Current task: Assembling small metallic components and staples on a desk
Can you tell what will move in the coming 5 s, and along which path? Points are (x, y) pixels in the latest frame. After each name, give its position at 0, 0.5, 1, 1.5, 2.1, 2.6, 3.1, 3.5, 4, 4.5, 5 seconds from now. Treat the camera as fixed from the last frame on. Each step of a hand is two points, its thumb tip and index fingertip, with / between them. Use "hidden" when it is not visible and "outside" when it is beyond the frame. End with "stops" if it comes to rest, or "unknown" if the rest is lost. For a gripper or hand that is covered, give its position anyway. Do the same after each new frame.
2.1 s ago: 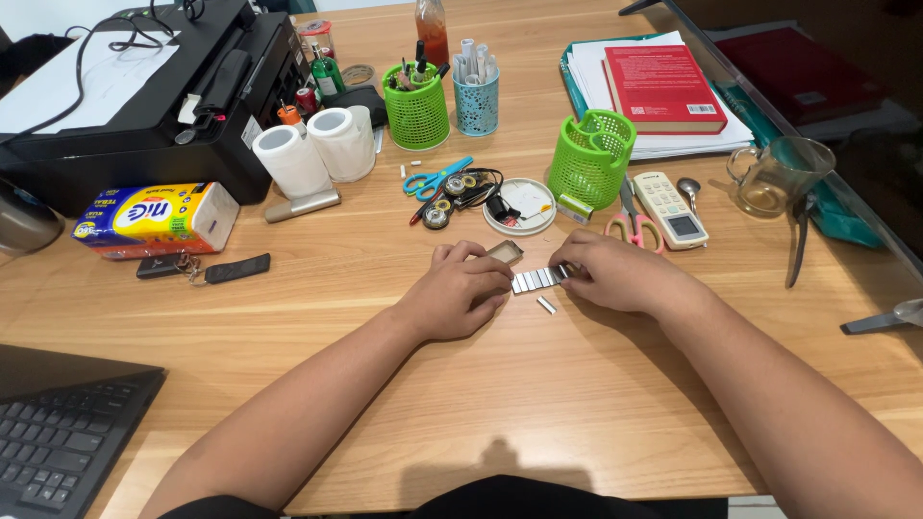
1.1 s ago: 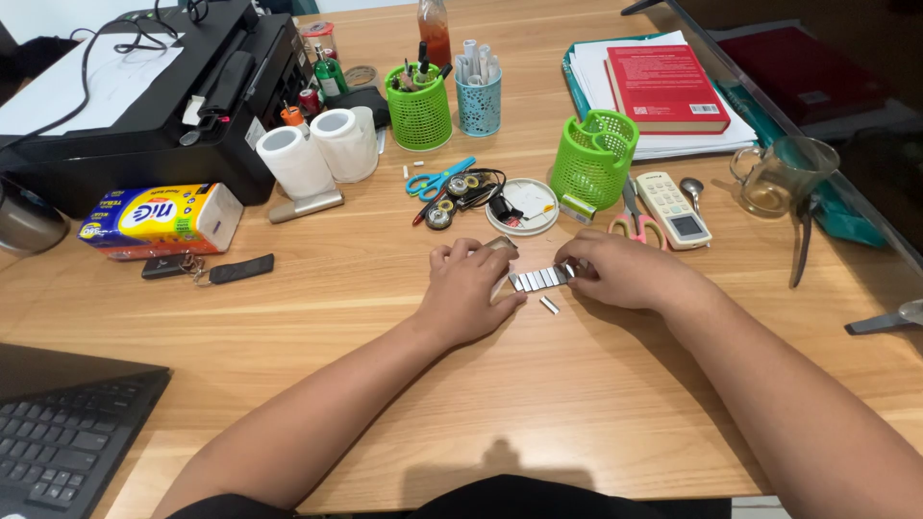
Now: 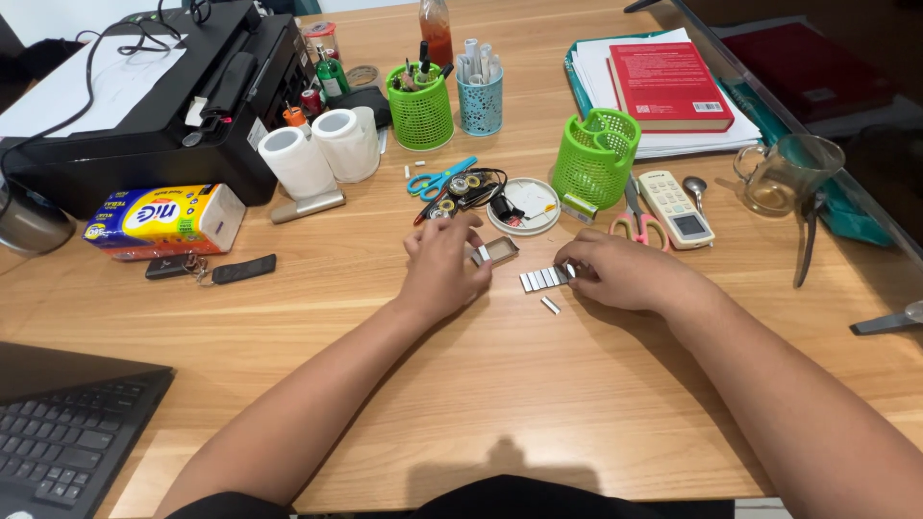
small cardboard staple box tray: (496, 252) (493, 246) (495, 246) (504, 255) (510, 249) (515, 253) (523, 274) (521, 275) (524, 268) (524, 267) (523, 253)
silver staple strip: (483, 254) (479, 252) (479, 252) (490, 259) (494, 255) (500, 257) (512, 275) (511, 276) (509, 271) (507, 270) (502, 265)
silver staple strip: (570, 270) (570, 270) (570, 270) (570, 270) (570, 268) (562, 254) (520, 274) (520, 275) (516, 269) (514, 269) (510, 264)
left hand: (487, 267)/(481, 225) (488, 260)/(484, 240) (487, 258)/(482, 245) (494, 270)/(492, 248) (500, 268)/(496, 236) (505, 270)/(496, 240) (520, 289)/(516, 258) (520, 288)/(516, 258) (516, 283)/(511, 254) (516, 282)/(512, 256) (507, 270)/(516, 250)
right hand: (575, 283)/(565, 265) (575, 283)/(564, 265) (576, 283)/(564, 264) (576, 281)/(566, 263) (575, 284)/(568, 263) (564, 270)/(562, 245) (536, 282)/(542, 272) (532, 283)/(536, 273) (537, 284)/(539, 267) (539, 289)/(534, 267) (570, 275)/(559, 257)

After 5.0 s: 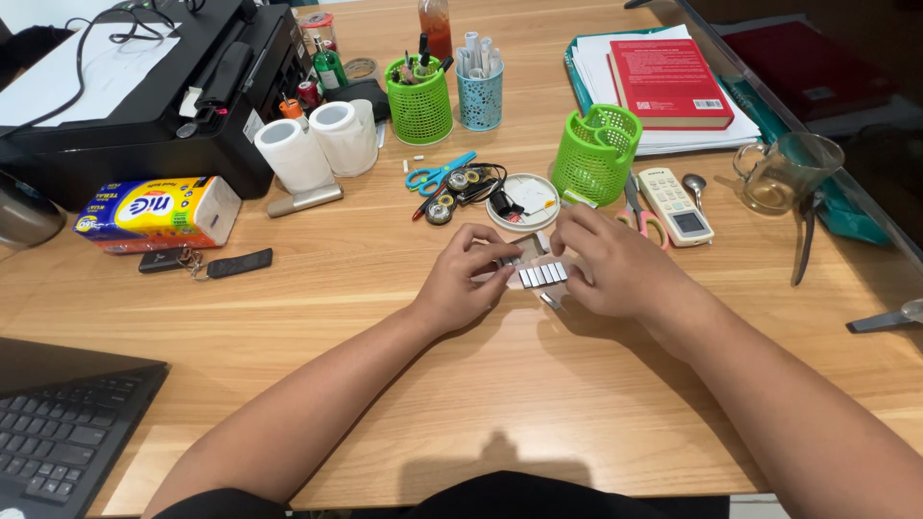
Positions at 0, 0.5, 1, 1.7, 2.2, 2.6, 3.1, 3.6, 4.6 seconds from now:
small cardboard staple box tray: (525, 249) (516, 248) (517, 252) (519, 254) (520, 259) (524, 270) (521, 270) (523, 267) (526, 264)
silver staple strip: hidden (559, 270) (564, 262) (564, 266) (556, 256) (524, 270) stops
left hand: (508, 267)/(518, 246) (502, 264)/(509, 242) (504, 270)/(504, 239) (506, 270)/(505, 241) (510, 275)/(510, 243) (516, 285)/(515, 247) (516, 284)/(515, 248) (515, 281)/(514, 247) (515, 284)/(520, 274)
right hand: (571, 273)/(561, 254) (572, 281)/(560, 259) (575, 274)/(567, 256) (571, 280)/(565, 261) (560, 273)/(559, 247) (541, 276)/(543, 261) (534, 280)/(536, 267) (540, 282)/(541, 263) (541, 283)/(537, 270)

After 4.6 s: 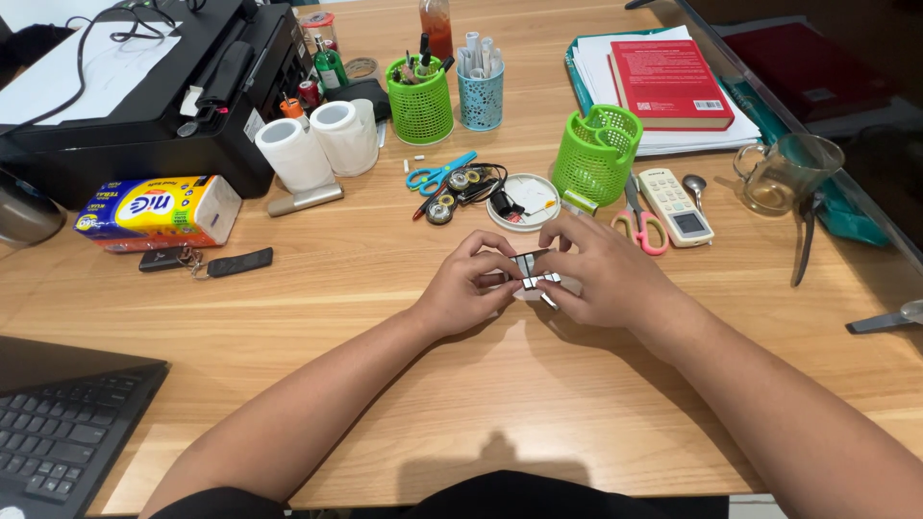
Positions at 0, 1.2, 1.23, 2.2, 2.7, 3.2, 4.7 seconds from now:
left hand: (516, 284)/(522, 274) (515, 280)/(515, 262) (516, 280)/(516, 263) (515, 280)/(515, 257) (515, 282)/(515, 258) (516, 282)/(516, 257) (509, 276)/(513, 251)
right hand: (542, 283)/(539, 271) (545, 280)/(541, 266) (544, 280)/(542, 265) (551, 277)/(553, 264) (547, 275)/(546, 257) (544, 281)/(541, 262) (564, 272)/(555, 244)

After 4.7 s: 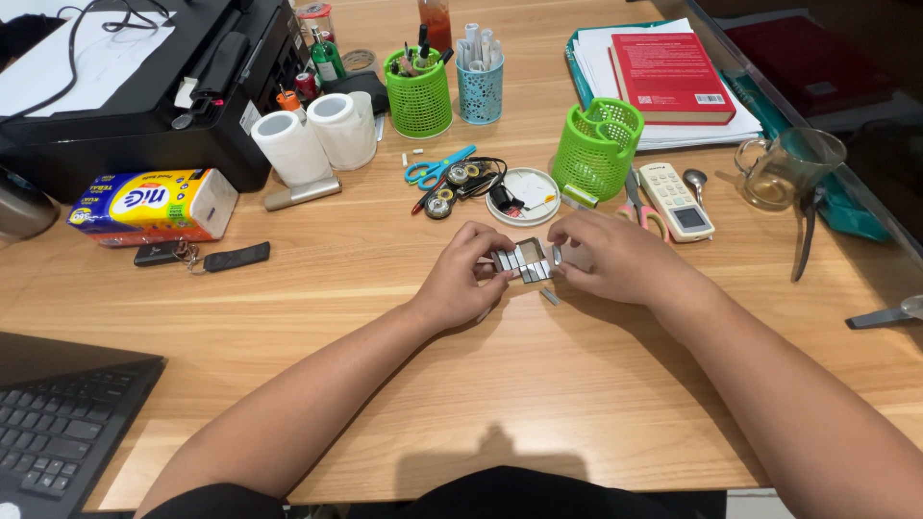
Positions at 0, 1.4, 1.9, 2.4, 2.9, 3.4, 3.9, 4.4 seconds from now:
silver staple strip: (557, 255) (527, 263) stops
right hand: (563, 268)/(554, 240) (545, 270)/(544, 260) (540, 269)/(549, 263) (547, 263)/(553, 261) (544, 262)/(552, 260) stops

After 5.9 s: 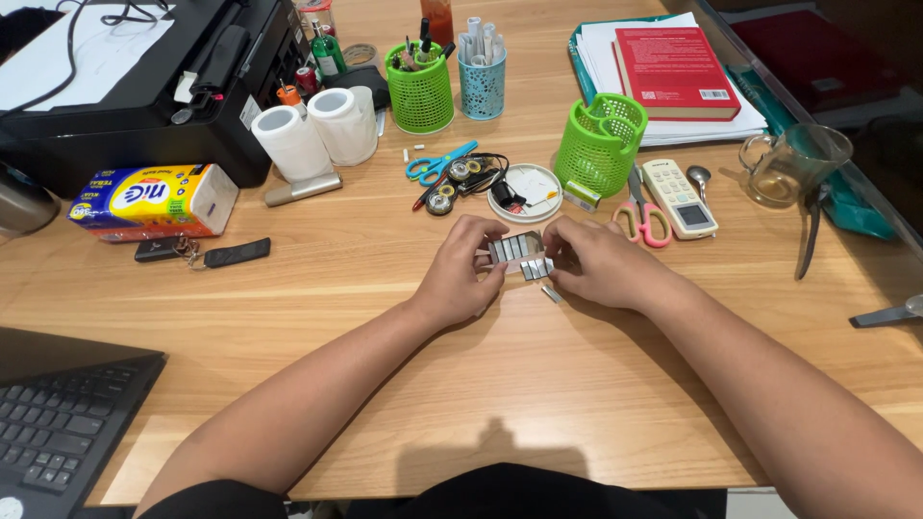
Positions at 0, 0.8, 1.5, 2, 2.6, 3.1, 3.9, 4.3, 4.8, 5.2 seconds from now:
silver staple strip: (549, 265) (532, 251) stops
left hand: (502, 263)/(504, 227) (511, 273)/(516, 236) (508, 270)/(512, 233) (508, 268)/(512, 234) (513, 272)/(517, 238) (514, 271)/(518, 238) (508, 266)/(520, 240) stops
right hand: (555, 278)/(551, 250) (545, 263)/(545, 247) (546, 263)/(548, 252) (549, 260)/(547, 250) (548, 258)/(550, 252) stops

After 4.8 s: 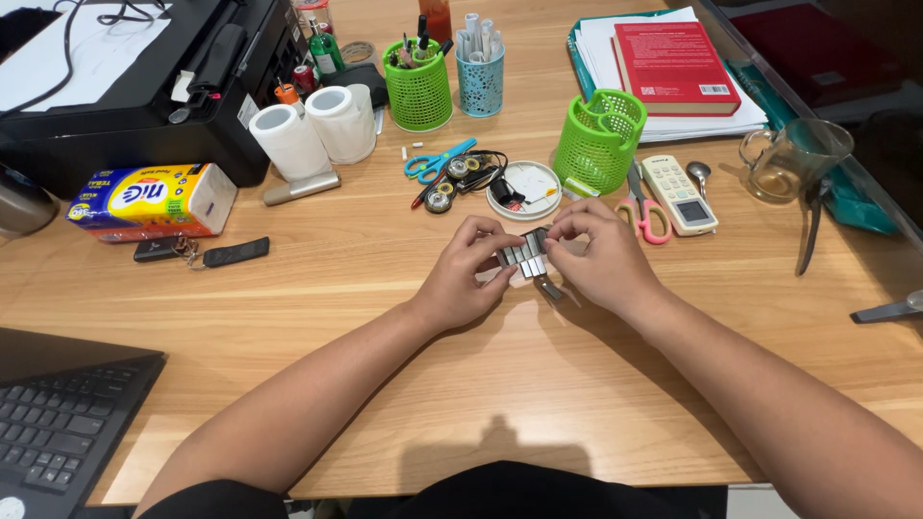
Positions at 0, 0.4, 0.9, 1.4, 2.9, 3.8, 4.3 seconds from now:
right hand: (549, 245)/(551, 238) (547, 249)/(546, 243) (546, 248)/(549, 239) (550, 245)/(551, 239) (539, 245)/(534, 248) (600, 217)/(588, 200) unknown

